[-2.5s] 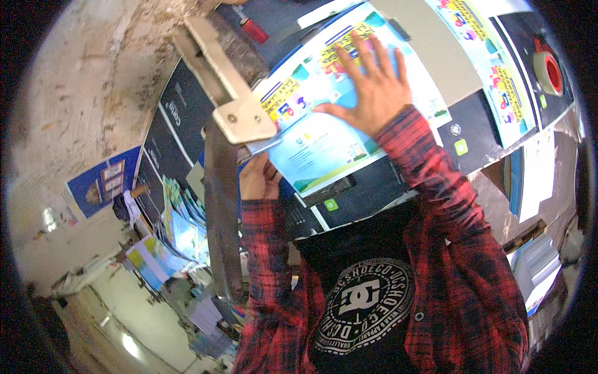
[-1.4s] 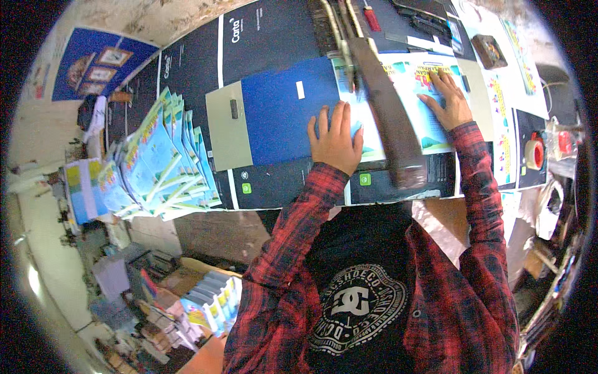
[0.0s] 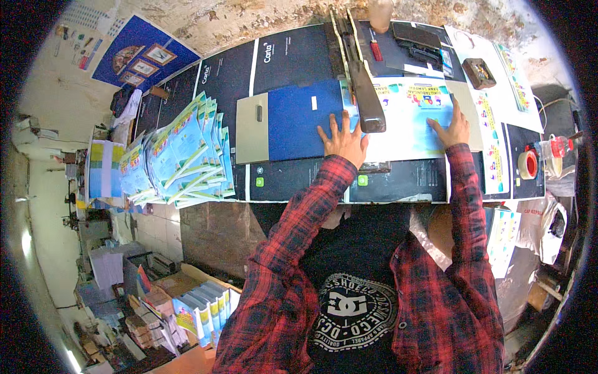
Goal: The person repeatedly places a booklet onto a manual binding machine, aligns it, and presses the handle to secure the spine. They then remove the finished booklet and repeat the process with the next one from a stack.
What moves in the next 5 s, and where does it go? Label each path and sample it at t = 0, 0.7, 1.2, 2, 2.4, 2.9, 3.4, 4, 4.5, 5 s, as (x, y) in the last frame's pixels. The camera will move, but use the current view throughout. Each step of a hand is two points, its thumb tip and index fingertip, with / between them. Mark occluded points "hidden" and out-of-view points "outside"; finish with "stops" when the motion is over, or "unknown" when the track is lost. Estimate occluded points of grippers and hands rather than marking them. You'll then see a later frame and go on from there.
light blue printed booklet: (402, 118) (385, 119) (371, 121) (370, 120) (370, 121) (369, 129) (344, 124) (341, 125) (345, 125) (340, 125)
dark metal binding machine handle: (367, 98) (367, 98) (354, 99) (355, 107) (364, 111) (369, 102) (369, 102) (369, 102) (369, 102) (365, 123)
left hand: (366, 137)/(360, 117) (363, 140)/(348, 117) (356, 144)/(340, 121) (354, 142)/(338, 119) (352, 142)/(337, 119) (315, 121)/(316, 120) (287, 120)/(290, 126) (343, 141)/(330, 118) stops
right hand: (431, 121)/(455, 98) (426, 121)/(447, 93) (334, 85)/(349, 61) (334, 114)/(353, 73) (355, 125)/(358, 82) (395, 147)/(416, 118) (368, 137)/(386, 108) (377, 144)/(389, 110) (332, 52)/(343, 27) (338, 132)/(340, 88)

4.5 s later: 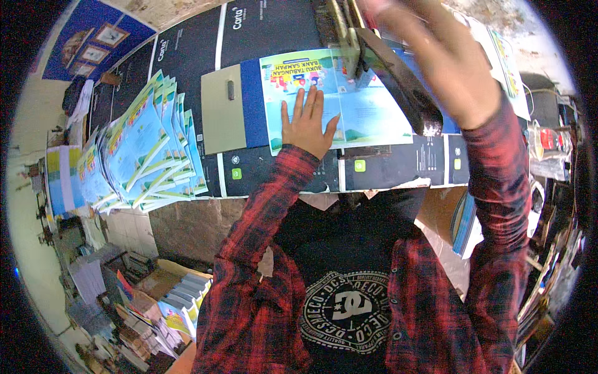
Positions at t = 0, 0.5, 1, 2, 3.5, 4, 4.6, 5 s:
light blue printed booklet: (335, 100) (329, 101) (334, 98) (307, 101) (235, 112) (147, 108) (155, 121) (144, 122)
light blue printed booklet: (487, 126) (487, 126) (487, 126) (487, 126) (487, 126) (485, 134) (493, 121) (514, 131)
dark metal binding machine handle: (404, 84) (389, 108) (399, 82) stops
left hand: (335, 119)/(319, 92) (333, 118)/(316, 92) (331, 119)/(315, 91) (322, 97)/(309, 68) (170, 119)/(167, 116) (106, 135)/(101, 124) (162, 89)/(149, 83) (159, 151)/(145, 140)
right hand: (375, 13)/outside (347, 115)/(349, 59) (403, 93)/(411, 75) (387, 81)/(388, 73) (442, 143)/(464, 121) (480, 127)/(496, 131) (505, 126)/(504, 114) (526, 139)/(530, 129)

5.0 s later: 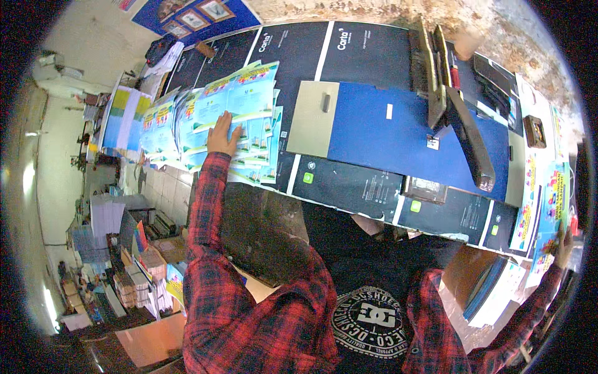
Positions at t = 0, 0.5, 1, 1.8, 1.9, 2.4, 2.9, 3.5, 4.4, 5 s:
light blue printed booklet: (553, 215) (528, 217) (437, 230) (432, 182) (441, 176) (441, 155) (460, 157) stops
left hand: (240, 129)/(229, 115) (261, 94)/(245, 93) (407, 262)/(412, 224) (378, 153)/(377, 154) (385, 147)/(386, 145) (394, 128)/(393, 128) (398, 122)/(397, 123) (412, 124)/(411, 127) (429, 128)/(417, 111) (426, 162)/(424, 131)
right hand: (560, 226)/(566, 216) (543, 227)/(544, 227) (459, 221)/(468, 222) (474, 179)/(497, 178) (480, 177)/(503, 173) (473, 150)/(488, 141) (460, 149)/(480, 137) (456, 146)/(476, 133) (479, 152)/(483, 131) (457, 147)/(469, 127)

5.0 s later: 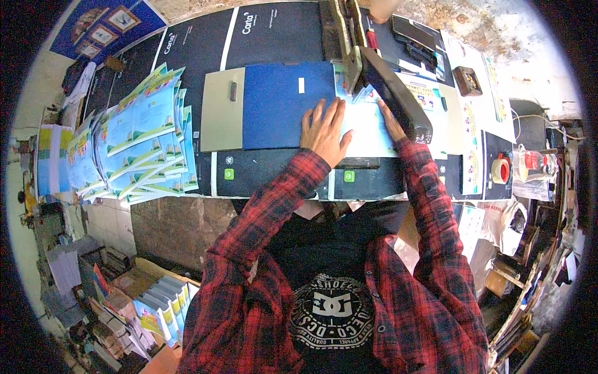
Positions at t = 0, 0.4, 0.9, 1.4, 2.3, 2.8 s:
light blue printed booklet: (385, 115) (381, 116) (375, 121) (375, 120) (372, 110) (364, 120)
dark metal binding machine handle: (399, 95) (399, 95) (399, 95) (390, 108) (409, 93) (375, 113)
left hand: (348, 130)/(339, 99) (349, 133)/(339, 105) (349, 131)/(338, 104) (347, 132)/(339, 104) (332, 127)/(325, 103) (332, 133)/(327, 107)
right hand: (380, 109)/(390, 87) (400, 112)/(416, 90) (344, 59)/(359, 27) (364, 93)/(365, 57) (418, 91)/(433, 71) (335, 143)/(347, 95)

